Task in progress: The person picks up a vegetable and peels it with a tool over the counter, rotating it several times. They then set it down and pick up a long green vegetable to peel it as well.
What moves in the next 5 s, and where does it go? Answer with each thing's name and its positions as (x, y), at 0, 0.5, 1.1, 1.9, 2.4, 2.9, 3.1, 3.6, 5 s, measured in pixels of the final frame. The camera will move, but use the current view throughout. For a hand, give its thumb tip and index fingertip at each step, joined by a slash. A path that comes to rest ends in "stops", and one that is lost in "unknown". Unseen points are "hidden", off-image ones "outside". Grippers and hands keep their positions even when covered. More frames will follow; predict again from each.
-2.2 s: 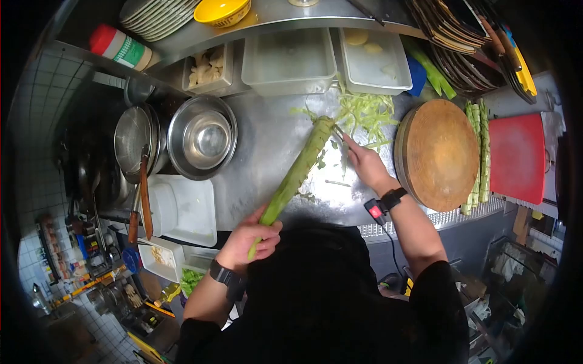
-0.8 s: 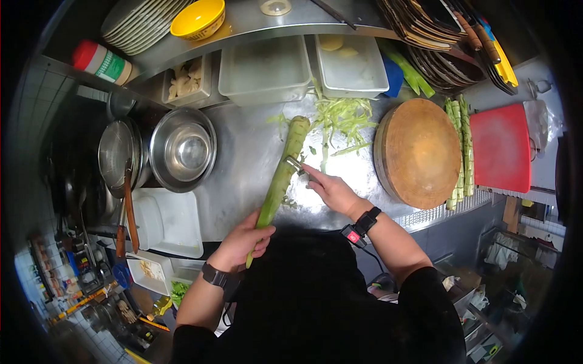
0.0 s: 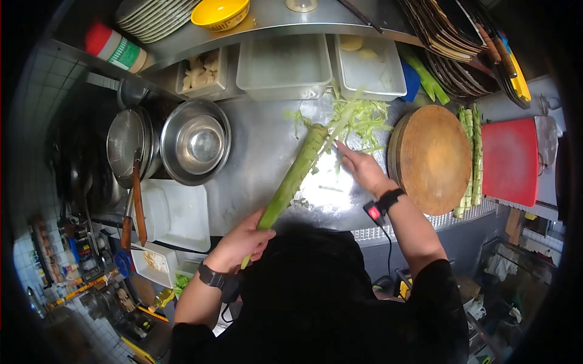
long green celtuce stalk: (292, 180) (293, 182) (295, 185) (295, 185) (293, 186) (296, 187) stops
metal vegetable peeler: (333, 141) (336, 134) (332, 140) (282, 215) (327, 155) (345, 138) (331, 160) hidden (322, 173)
left hand: (274, 234)/(278, 209) (269, 238)/(271, 213) (270, 240)/(272, 214) (276, 243)/(280, 213) (271, 248)/(275, 218) (271, 246)/(274, 213) (270, 247)/(274, 213) (267, 249)/(272, 216) (262, 242)/(262, 217)
right hand: (343, 162)/(336, 142) (344, 160)/(337, 141) (343, 162)/(339, 142) (317, 225)/(300, 209) (333, 172)/(328, 159) (356, 156)/(350, 139) (339, 179)/(334, 160) (345, 165)/(340, 145) (332, 183)/(326, 172)

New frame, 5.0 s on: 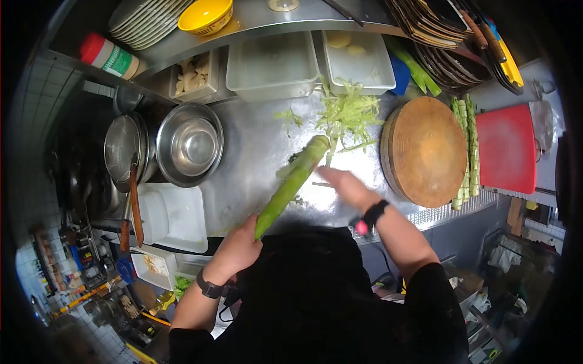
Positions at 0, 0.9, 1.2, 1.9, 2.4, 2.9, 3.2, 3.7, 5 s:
metal vegetable peeler: (314, 169) (323, 142) (272, 213) (273, 200) (320, 147) (327, 147) (311, 170) (331, 145) (281, 200)
left hand: (255, 239)/(256, 214) (264, 242)/(271, 216) (259, 241)/(267, 214) (256, 244)/(264, 216) (264, 242)/(267, 220) (269, 237)/(265, 212) (268, 238)/(263, 211) (271, 237)/(270, 210) (265, 245)/(272, 205)
right hand: (325, 179)/(318, 168) (334, 163)/(329, 146) (303, 212)/(287, 195) (303, 206)/(289, 192) (328, 169)/(325, 150) (333, 173)/(327, 155) (323, 186)/(315, 167) (340, 167)/(337, 147) (310, 208)/(295, 193)

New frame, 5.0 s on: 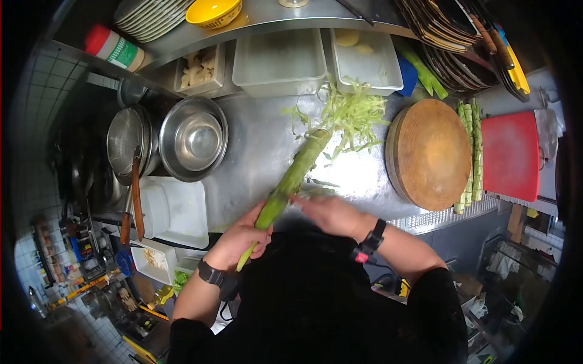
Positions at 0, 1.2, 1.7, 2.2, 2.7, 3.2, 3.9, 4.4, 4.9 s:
metal vegetable peeler: (284, 197) (296, 177) (312, 163) (289, 185) (333, 146) (334, 152) (348, 136) (348, 140) (283, 198)
left hand: (267, 243)/(275, 203) (265, 233)/(276, 209) (268, 243)/(277, 207) (269, 243)/(277, 201) (272, 240)/(279, 208) (279, 234)/(279, 208) (274, 236)/(271, 207) (268, 231)/(267, 199) (277, 236)/(279, 198)
right hand: (313, 207)/(299, 191) (313, 199)/(305, 179) (323, 179)/(318, 160) (312, 203)/(298, 185) (340, 168)/(338, 147) (338, 174)/(336, 156) (353, 158)/(351, 138) (356, 161)/(354, 142) (310, 214)/(296, 194)

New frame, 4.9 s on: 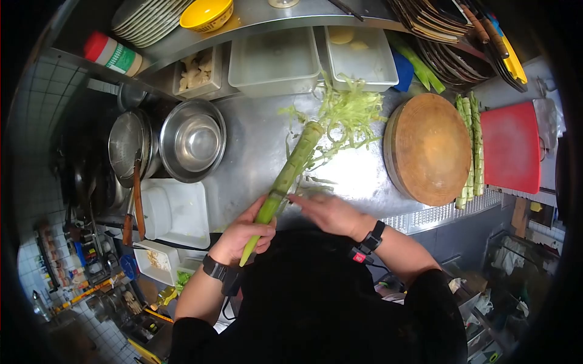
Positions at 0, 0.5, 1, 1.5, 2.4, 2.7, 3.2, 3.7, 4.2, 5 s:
metal vegetable peeler: (281, 196) (294, 179) (310, 152) (343, 133) (293, 176) (292, 183) (316, 153) (327, 155) (322, 145) (308, 160)
right hand: (308, 211)/(293, 192) (316, 197)/(302, 180) (323, 174)/(316, 153) (343, 159)/(341, 144) (311, 200)/(302, 179) (315, 189)/(304, 169) (324, 177)/(321, 154) (333, 177)/(330, 154) (330, 173)/(323, 153) (323, 175)/(317, 156)

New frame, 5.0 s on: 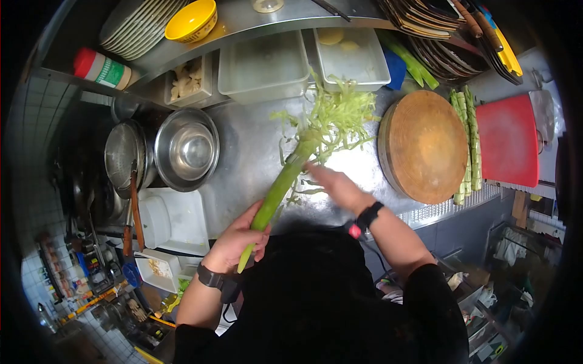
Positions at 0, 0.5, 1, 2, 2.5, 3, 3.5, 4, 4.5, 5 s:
long green celtuce stalk: (281, 187) (287, 186) (285, 191) (286, 193) (277, 201) (281, 206) (277, 202) stops
metal vegetable peeler: (302, 165) (308, 150) (337, 148) (312, 150) (308, 164) (314, 157) (290, 182) (292, 173) (313, 160) (306, 164)
left hand: (266, 241)/(269, 201) (276, 212)/(283, 202) (283, 216)/(286, 201) (275, 211)/(285, 209) (271, 218)/(276, 195) (278, 231)/(278, 202) (272, 225)/(268, 194) (273, 223)/(268, 194) (268, 226)/(266, 197) (270, 226)/(267, 200)
right hand: (317, 179)/(310, 160) (321, 171)/(317, 151) (335, 171)/(336, 151) (324, 173)/(320, 152) (325, 178)/(316, 161) (324, 178)/(320, 159) (315, 194)/(299, 178) (321, 183)/(306, 165) (333, 176)/(321, 153) (329, 178)/(316, 158)

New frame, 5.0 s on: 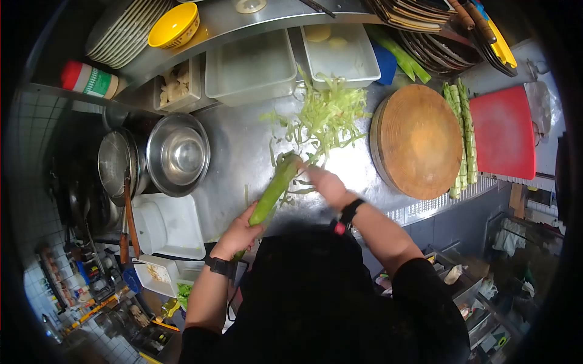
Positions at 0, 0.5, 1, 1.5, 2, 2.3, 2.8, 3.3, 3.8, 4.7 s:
metal vegetable peeler: (297, 164) (317, 144) (304, 156) (278, 185) (320, 143) (296, 161) (274, 189) (279, 180) (312, 145) (278, 183)
left hand: (263, 228)/(259, 202) (263, 230)/(258, 203) (263, 229)/(259, 202) (269, 222)/(262, 198) (267, 220)/(260, 197) (265, 223)/(256, 200) (269, 226)/(268, 204) (269, 227)/(270, 210) (266, 227)/(267, 204) (269, 222)/(266, 195)
right hand: (321, 177)/(307, 157) (329, 167)/(319, 147) (320, 175)/(312, 155) (306, 191)/(289, 173) (330, 171)/(318, 149) (320, 179)/(306, 157) (302, 200)/(284, 183) (311, 186)/(296, 168) (328, 167)/(311, 147) (307, 198)/(287, 181)

